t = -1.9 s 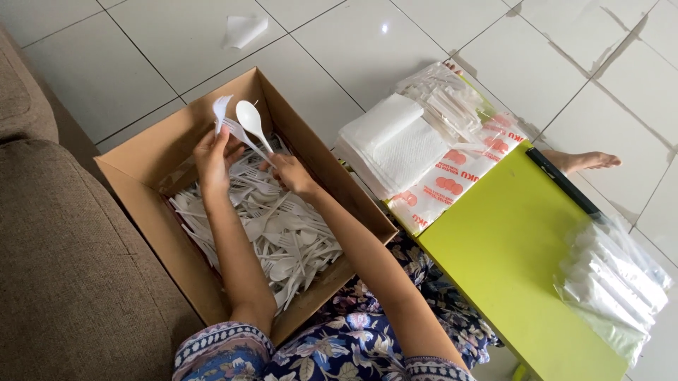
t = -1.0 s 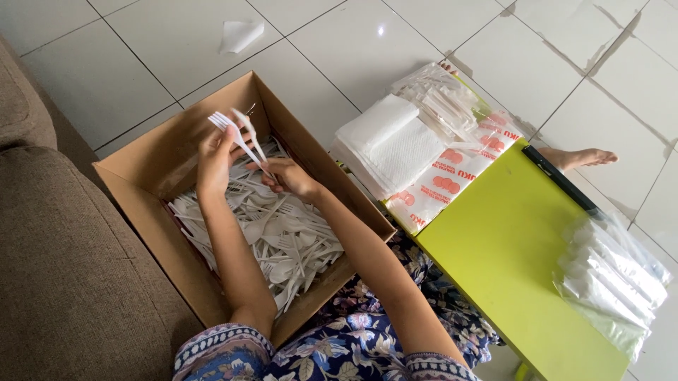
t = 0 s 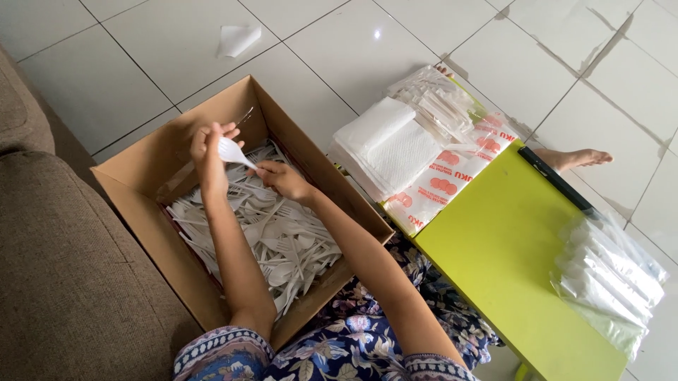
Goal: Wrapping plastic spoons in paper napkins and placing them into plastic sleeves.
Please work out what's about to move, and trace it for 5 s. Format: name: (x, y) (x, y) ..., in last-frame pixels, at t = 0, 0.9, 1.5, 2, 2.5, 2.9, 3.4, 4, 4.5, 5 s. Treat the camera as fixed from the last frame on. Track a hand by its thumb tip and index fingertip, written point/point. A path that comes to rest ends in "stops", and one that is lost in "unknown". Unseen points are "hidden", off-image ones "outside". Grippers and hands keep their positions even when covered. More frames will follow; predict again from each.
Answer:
white plastic spoon and fork set: (238, 156) (240, 161) (453, 130) (487, 151) (512, 183) (533, 210) (560, 245) (537, 253) (531, 252) (528, 219)
white paper napkin: (377, 130) (377, 130) (380, 125) (409, 109) (539, 224) (513, 243) (508, 245) (496, 248) (488, 243) (477, 224)
white paper napkin: hidden hidden hidden hidden (402, 154) (402, 154) (402, 154) (410, 162) (411, 159) (406, 122)
left hand: (215, 122)/(221, 129) (216, 121)/(216, 113) (380, 155)/(368, 125) (387, 135)/(392, 129) (497, 262)/(509, 248) (460, 190)/(469, 176) (392, 161)/(390, 150) (387, 146)/(384, 137) (384, 153)/(379, 140) (373, 120)/(372, 119)
right hand: (257, 169)/(249, 172) (257, 169)/(247, 171) (453, 155)/(441, 151) (470, 174)/(455, 180) (517, 233)/(506, 214) (489, 242)/(490, 232) (476, 241)/(494, 232) (474, 243)/(497, 233) (470, 243)/(490, 256) (467, 220)/(483, 231)

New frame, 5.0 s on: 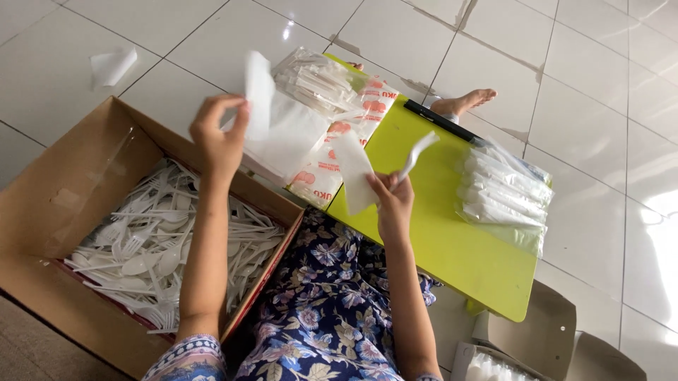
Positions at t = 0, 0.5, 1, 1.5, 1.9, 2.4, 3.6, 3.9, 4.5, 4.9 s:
white plastic spoon and fork set: (413, 158) (325, 81) (333, 92) (391, 114) (412, 155) (444, 203) (486, 234) stops
white paper napkin: (355, 171) (274, 126) (265, 103) (339, 141) (383, 185) (414, 173) stops
white paper napkin: (257, 93) (157, 95) (213, 95) (291, 130) (297, 126) (309, 119) (398, 200) (386, 211) (390, 200) (389, 195)
left hand: (246, 104)/(245, 103) (117, 91)/(140, 95) (237, 116)/(243, 109) (279, 159)/(296, 117) (307, 157)/(307, 135) (310, 134)/(309, 130) (392, 187)/(397, 188) (391, 209)/(381, 196) (384, 194)/(378, 185) (381, 187)/(378, 186)
right hand: (371, 176)/(389, 182) (308, 120)/(324, 115) (283, 151)/(311, 108) (341, 155)/(363, 140) (381, 195)/(408, 183) (447, 238)/(445, 211) (405, 212)/(430, 183) (389, 200)/(391, 182) (378, 203)/(393, 189) (388, 198)/(399, 193)

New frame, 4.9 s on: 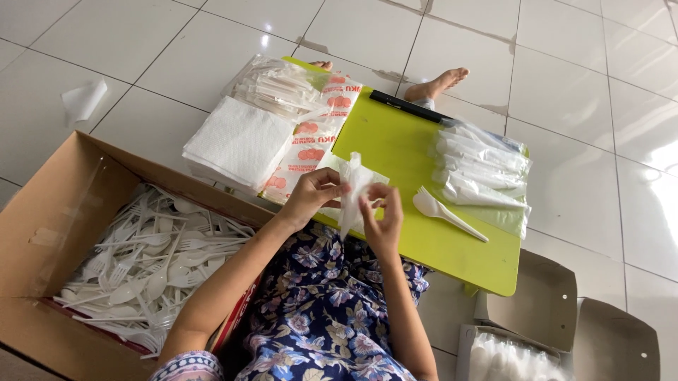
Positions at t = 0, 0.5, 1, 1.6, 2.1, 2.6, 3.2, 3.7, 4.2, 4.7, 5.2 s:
white paper napkin: (333, 167) (333, 167) (365, 200) (374, 188) (382, 217) (376, 232) (374, 220) (368, 220) (366, 209) (371, 208) (372, 202)
white paper napkin: (353, 193) (362, 207) (435, 204) (409, 188) (382, 206) (372, 223) (372, 214) (368, 217) (366, 208) (371, 207) (372, 201)
left hand: (350, 185)/(348, 185) (344, 191)/(342, 185) (355, 182)/(362, 157) (371, 171)/(377, 172) (370, 195)/(375, 192) (371, 189)/(372, 196) (372, 183)/(371, 175) (370, 191)/(369, 169) (367, 186)/(367, 175) (363, 176)/(363, 174) (356, 166)/(357, 159)
right hand: (359, 195)/(370, 188) (373, 199)/(374, 184) (430, 206)/(438, 207) (368, 213)/(374, 211) (377, 203)/(393, 166) (379, 201)/(386, 189) (383, 185)/(385, 180) (380, 188)/(384, 185) (387, 195)/(388, 186) (400, 189)/(400, 177) (412, 185)/(415, 167)

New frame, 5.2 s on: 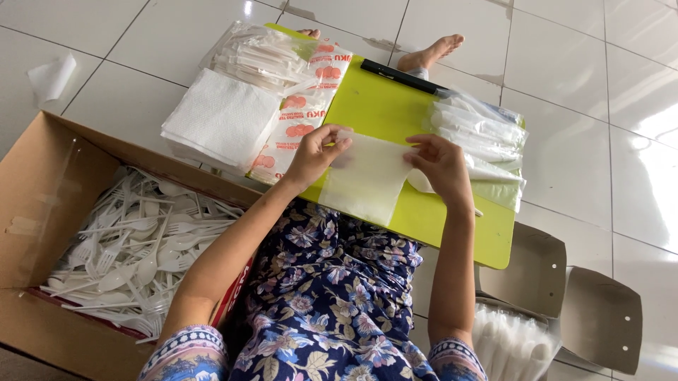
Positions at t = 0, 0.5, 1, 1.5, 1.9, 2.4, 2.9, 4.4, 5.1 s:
white plastic spoon and fork set: (426, 185) (426, 185) (426, 185) (435, 186) (437, 185) (413, 186) (370, 163) (365, 178) (366, 178)
white paper napkin: (366, 179) (364, 170) (363, 160) stops
white paper napkin: (366, 178) (364, 169) (363, 160) stops
left hand: (347, 142)/(349, 134) (342, 137)/(335, 115) (354, 191)/(353, 175) (359, 194)/(353, 180) (359, 194)/(354, 180) (384, 192)/(385, 156) (350, 154)/(353, 141) (353, 179)/(349, 189) (342, 179)/(348, 178)
right hand: (406, 160)/(409, 140) (399, 145)/(401, 128) (381, 126)/(375, 110) (445, 203)/(445, 189) (450, 199)/(449, 192) (429, 198)/(428, 195) (394, 191)/(387, 171) (381, 183)/(372, 176) (394, 179)/(382, 173)

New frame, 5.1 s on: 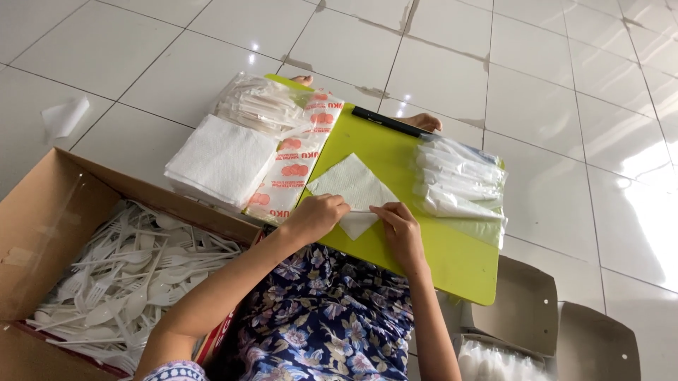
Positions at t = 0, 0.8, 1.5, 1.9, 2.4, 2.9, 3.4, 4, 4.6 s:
right hand: (384, 214)/(373, 209) (388, 217)/(383, 211) (390, 221)/(383, 211) (387, 222)/(381, 213) (350, 233)/(361, 206) (364, 213)/(359, 211) (363, 211)/(361, 195) (354, 222)/(356, 210) (380, 219)/(372, 218)

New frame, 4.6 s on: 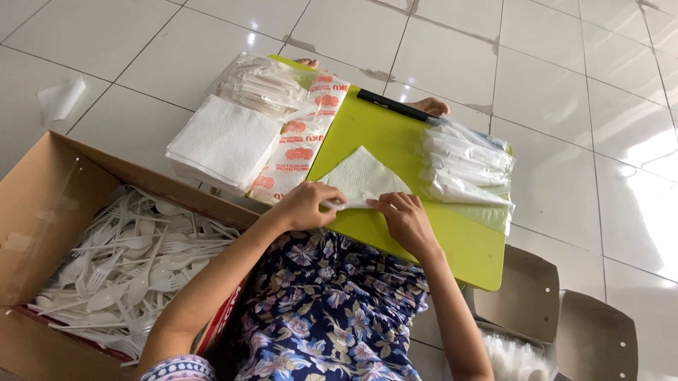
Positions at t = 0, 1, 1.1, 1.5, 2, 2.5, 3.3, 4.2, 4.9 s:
white paper napkin: (360, 183) (367, 184) (366, 184) (368, 188) (367, 189) (366, 192) (362, 195) (360, 189) (358, 197)
white paper napkin: (360, 183) (367, 184) (366, 184) (368, 188) (367, 189) (366, 192) (362, 195) (360, 189) (358, 197)
left hand: (334, 212)/(347, 207) (336, 192)/(341, 176) (333, 199)/(338, 186) (327, 189)/(331, 183) (324, 196)/(329, 177) (328, 186)/(331, 181) (323, 188)/(328, 183) (328, 181)/(333, 174) (324, 184)/(327, 176)
right hand: (383, 207)/(374, 206) (393, 209)/(385, 204) (394, 209)/(386, 200) (402, 208)/(395, 205) (401, 211)/(396, 202) (399, 207)/(395, 201) (402, 210)/(396, 199) (397, 206)/(394, 201) (394, 211)/(392, 201)

